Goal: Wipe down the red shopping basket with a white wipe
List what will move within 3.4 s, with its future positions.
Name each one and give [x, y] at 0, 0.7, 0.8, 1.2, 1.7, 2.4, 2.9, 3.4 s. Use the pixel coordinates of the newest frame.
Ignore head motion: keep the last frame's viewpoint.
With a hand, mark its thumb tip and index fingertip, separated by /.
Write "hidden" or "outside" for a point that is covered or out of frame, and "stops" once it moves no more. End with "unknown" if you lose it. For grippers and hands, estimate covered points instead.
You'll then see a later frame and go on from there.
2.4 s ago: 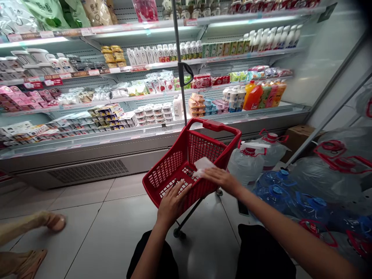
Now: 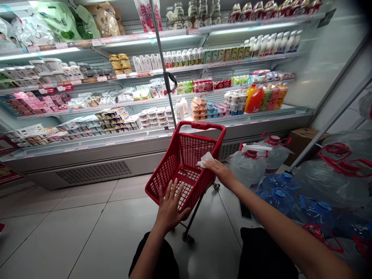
red wheeled shopping basket: [186, 167] [184, 167] [184, 167] [184, 167] [183, 172] [182, 173] [182, 173] [177, 172]
white wipe: [206, 160] [199, 175] [200, 173] [193, 181] [210, 157] [215, 168] [244, 147] [230, 159]
left hand: [188, 206]/[184, 184] [193, 208]/[187, 186] [189, 208]/[185, 186] [190, 201]/[181, 181] [171, 197]/[169, 182] [198, 189]/[194, 172] [194, 191]/[194, 177] [183, 186]/[186, 178]
right hand: [214, 170]/[202, 164] [202, 184]/[194, 184] [201, 181]/[193, 180] [192, 191]/[182, 188] [230, 159]/[217, 153] [218, 180]/[206, 171] [251, 162]/[237, 152] [238, 169]/[223, 164]

